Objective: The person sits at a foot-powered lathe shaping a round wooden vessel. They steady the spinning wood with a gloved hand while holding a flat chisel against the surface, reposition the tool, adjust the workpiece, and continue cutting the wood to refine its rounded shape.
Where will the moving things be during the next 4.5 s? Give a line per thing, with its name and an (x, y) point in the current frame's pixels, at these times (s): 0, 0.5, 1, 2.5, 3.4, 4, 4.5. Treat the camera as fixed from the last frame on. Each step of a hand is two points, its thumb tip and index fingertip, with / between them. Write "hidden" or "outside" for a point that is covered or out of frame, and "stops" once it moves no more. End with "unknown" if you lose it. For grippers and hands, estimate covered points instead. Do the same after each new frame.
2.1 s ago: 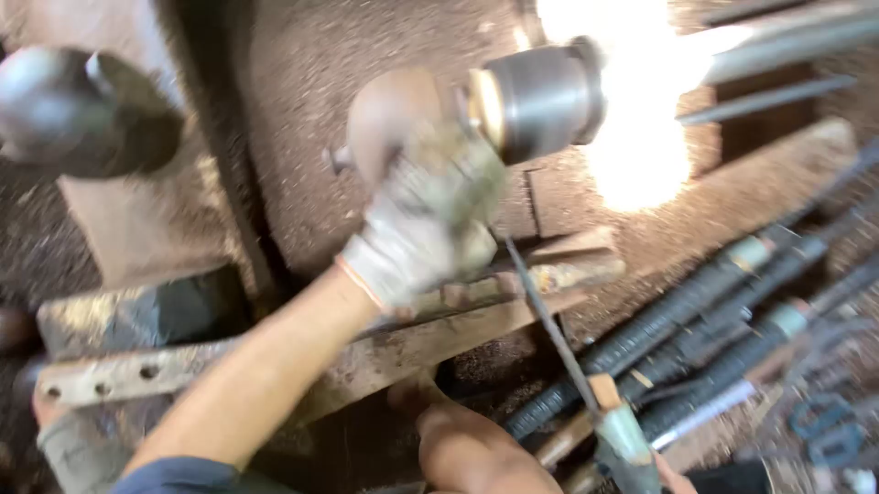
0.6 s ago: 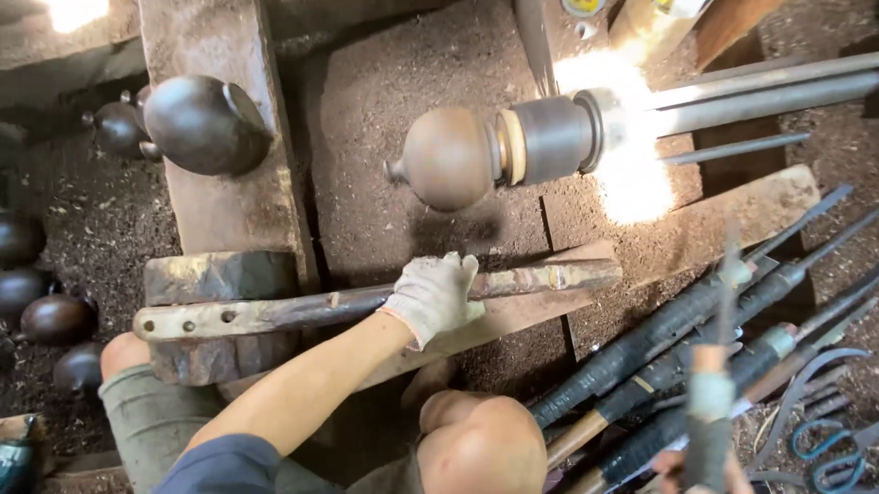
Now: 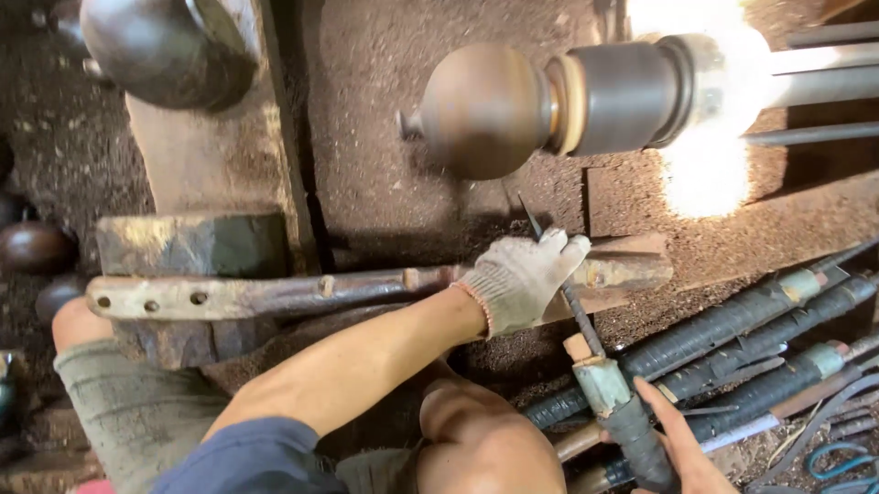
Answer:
long turning tool with black-wrapped handle: (629, 428) (624, 424) (610, 424) (620, 421) (590, 426) outside outside
wooden tool-rest bar with holes: (371, 287) (358, 290) (365, 295) (361, 285) (377, 289) (374, 251) (374, 251)
left hand: (543, 298)/(581, 245) (538, 293)/(520, 264) (540, 283)/(531, 258) (529, 283)/(522, 268) (558, 287)/(552, 273) (603, 157)/(614, 64) (538, 194)/(568, 99)
right hand: (628, 485)/(640, 390) (622, 466)/(621, 375) (600, 469)/(612, 382) (611, 474)/(615, 379) (572, 465)/(599, 382) outside outside

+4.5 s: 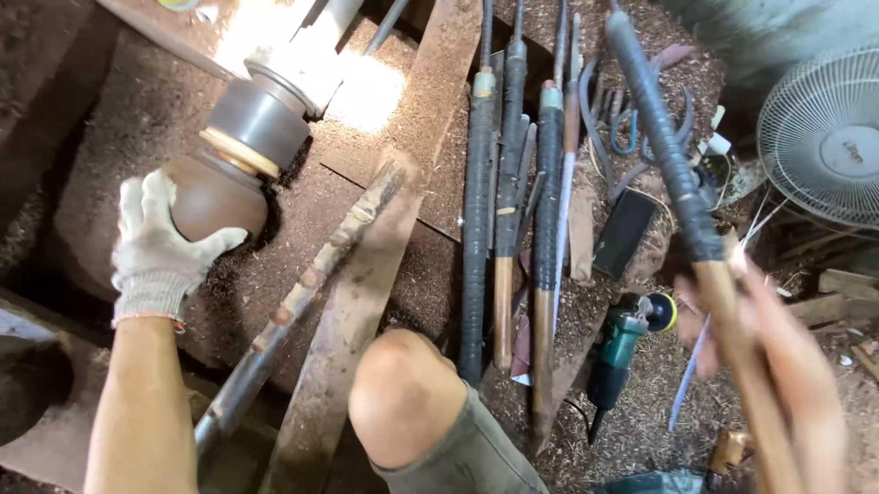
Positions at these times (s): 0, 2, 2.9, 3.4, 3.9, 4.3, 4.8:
long turning tool with black-wrapped handle: (676, 178) (550, 175) stops
pointed flat steel chisel: hidden (508, 147) (370, 271) (337, 249) (336, 249) (323, 254) (322, 255)
wooden tool-rest bar with holes: (261, 357) (261, 357) (212, 421) (168, 334) stops
left hand: (241, 239)/(177, 190) (317, 302)/(315, 289) (304, 286)/(299, 287) (302, 218)/(320, 218) (290, 218)/(306, 214) (284, 220)/(298, 215) (283, 217)/(295, 214)
right hand: (730, 305)/(702, 255) (613, 56)/(602, 59) (408, 302)/(391, 278) (375, 286)/(367, 257) (376, 283)/(370, 251) (349, 282)/(337, 257) (345, 282)/(332, 257)

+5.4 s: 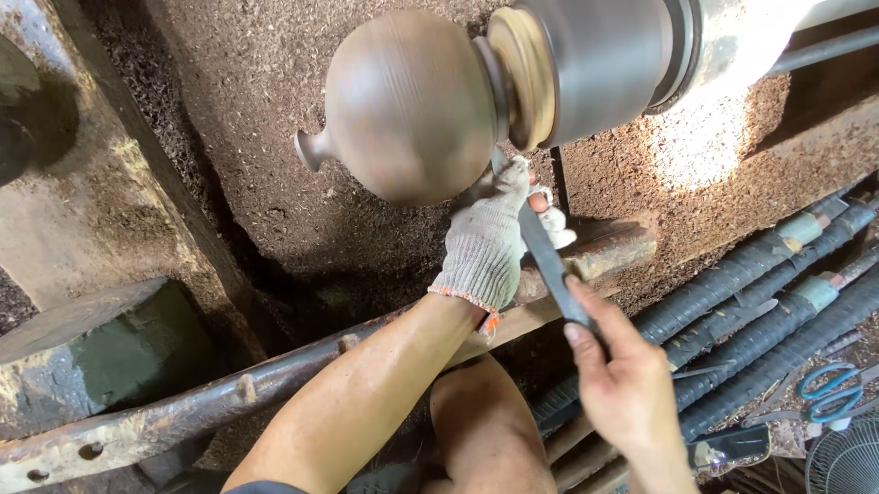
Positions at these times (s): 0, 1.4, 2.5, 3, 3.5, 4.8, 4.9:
pointed flat steel chisel: (544, 254) (547, 242) (580, 232) (574, 241) (531, 255) (525, 269) (525, 268)
left hand: (519, 168)/(533, 178) (523, 167)/(536, 175) (536, 176)/(546, 169) (533, 168)/(545, 175) stops
right hand: (570, 329)/(577, 284) (582, 317)/(584, 280) (635, 295)/(631, 258) (615, 308)/(617, 269) (547, 333)/(554, 298) (531, 335)/(545, 296) (530, 334)/(545, 296)

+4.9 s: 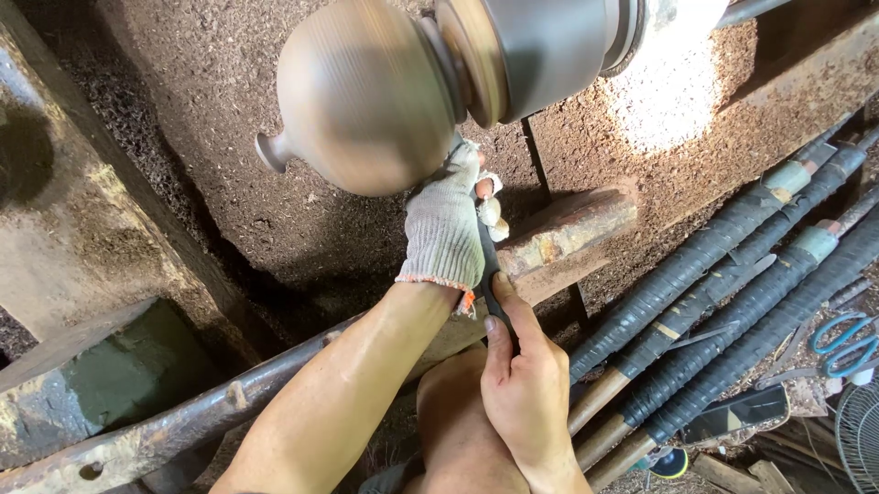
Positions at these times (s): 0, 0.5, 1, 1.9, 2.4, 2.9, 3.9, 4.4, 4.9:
pointed flat steel chisel: (488, 254) (488, 251) (520, 224) (493, 282) (656, 262) (649, 250) stops
square-ended flat steel scraper: hidden hidden hidden hidden (760, 343) (724, 329) hidden hidden hidden
left hand: (471, 149)/(484, 159) (466, 149)/(485, 155) (485, 151)/(495, 153) (519, 239)/(531, 228) (519, 181)/(534, 113) (424, 137)/(407, 93) (437, 203)/(398, 91) (534, 272)/(545, 229) outside/(653, 480)
right hand: (492, 320)/(502, 279) (498, 319)/(507, 277) (561, 296)/(561, 258) (544, 376)/(556, 338) (638, 319)/(671, 302) (679, 365)/(664, 376) (728, 351)/(720, 347) (603, 385)/(603, 372) (586, 373)/(586, 359)

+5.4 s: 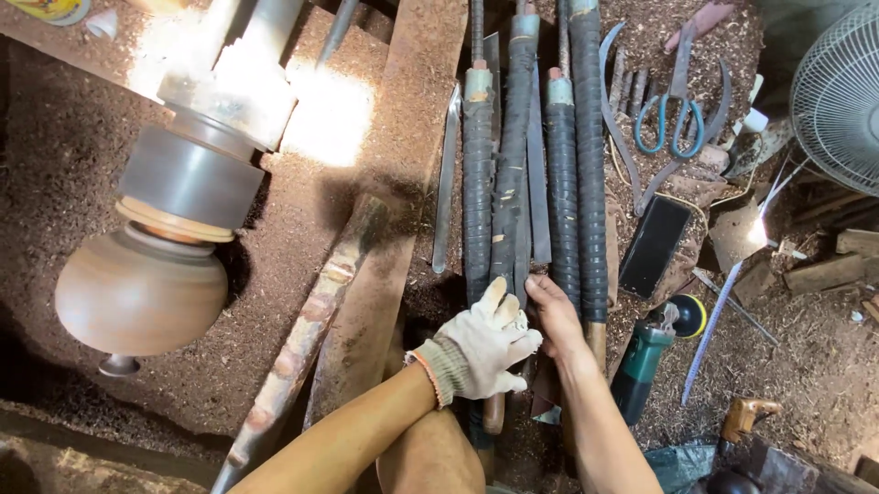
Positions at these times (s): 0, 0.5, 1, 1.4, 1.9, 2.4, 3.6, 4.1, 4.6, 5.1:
square-ended flat steel scraper: (522, 233) (547, 197) (594, 287) (396, 293) (341, 278) (318, 280) (333, 306) (329, 306) (320, 287) (305, 272)
wooden tool-rest bar with holes: (261, 419) (261, 419) (297, 320) outside stops
left hand: (519, 388)/(527, 343) (401, 347)/(377, 313) (318, 341)/(282, 294) (292, 312)/(295, 276) (283, 264)/(296, 259) (264, 255)/(278, 253) (258, 262)/(273, 260) (256, 263)/(271, 261) (262, 259)/(282, 257) (261, 256)/(285, 252)
right hand: (529, 280)/(519, 282) (537, 293)/(541, 282) (585, 417)/(583, 393) (443, 349)/(432, 306) (394, 318)/(378, 281) (351, 318)/(325, 298) (357, 329)/(346, 297) (355, 330)/(344, 297) (355, 321)/(334, 293) (348, 306)/(316, 289)

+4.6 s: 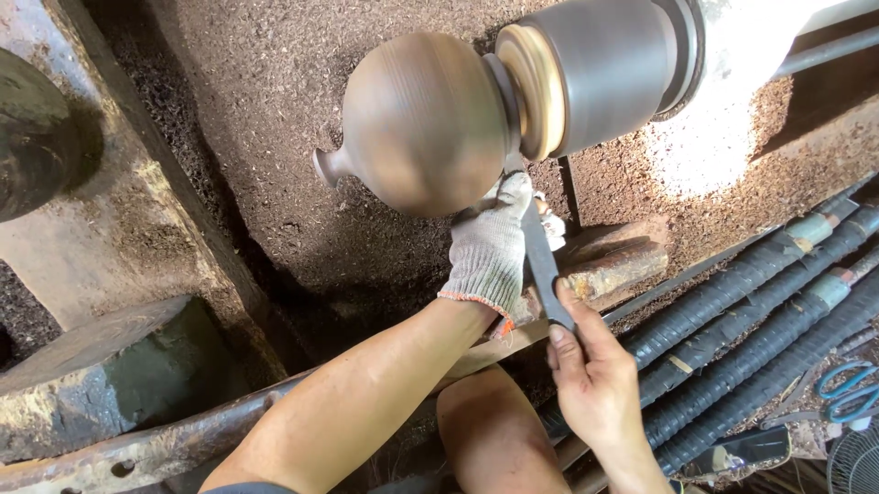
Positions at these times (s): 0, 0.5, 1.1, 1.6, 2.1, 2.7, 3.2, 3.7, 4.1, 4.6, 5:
square-ended flat steel scraper: (541, 261) (551, 237) (555, 236) (561, 235) (567, 249) (567, 257) (564, 249) (562, 250) stops
left hand: (521, 178)/(533, 194) (524, 175)/(537, 191) (528, 180)/(527, 188) (533, 176)/(535, 187) (532, 187)/(548, 208) (535, 210)/(539, 225) (542, 192)/(529, 219) (535, 191)/(555, 218) (538, 188)/(542, 220) (535, 209)/(519, 238) (537, 194)/(539, 228)
right hand: (554, 332)/(561, 287) (587, 326)/(584, 283) (595, 313)/(596, 273) (596, 307)/(597, 270) (596, 313)/(597, 285) (599, 319)/(602, 279) (589, 324)/(590, 282) (589, 325)/(592, 283) (589, 325)/(593, 284) (584, 332)/(584, 286) (583, 330)/(586, 287)

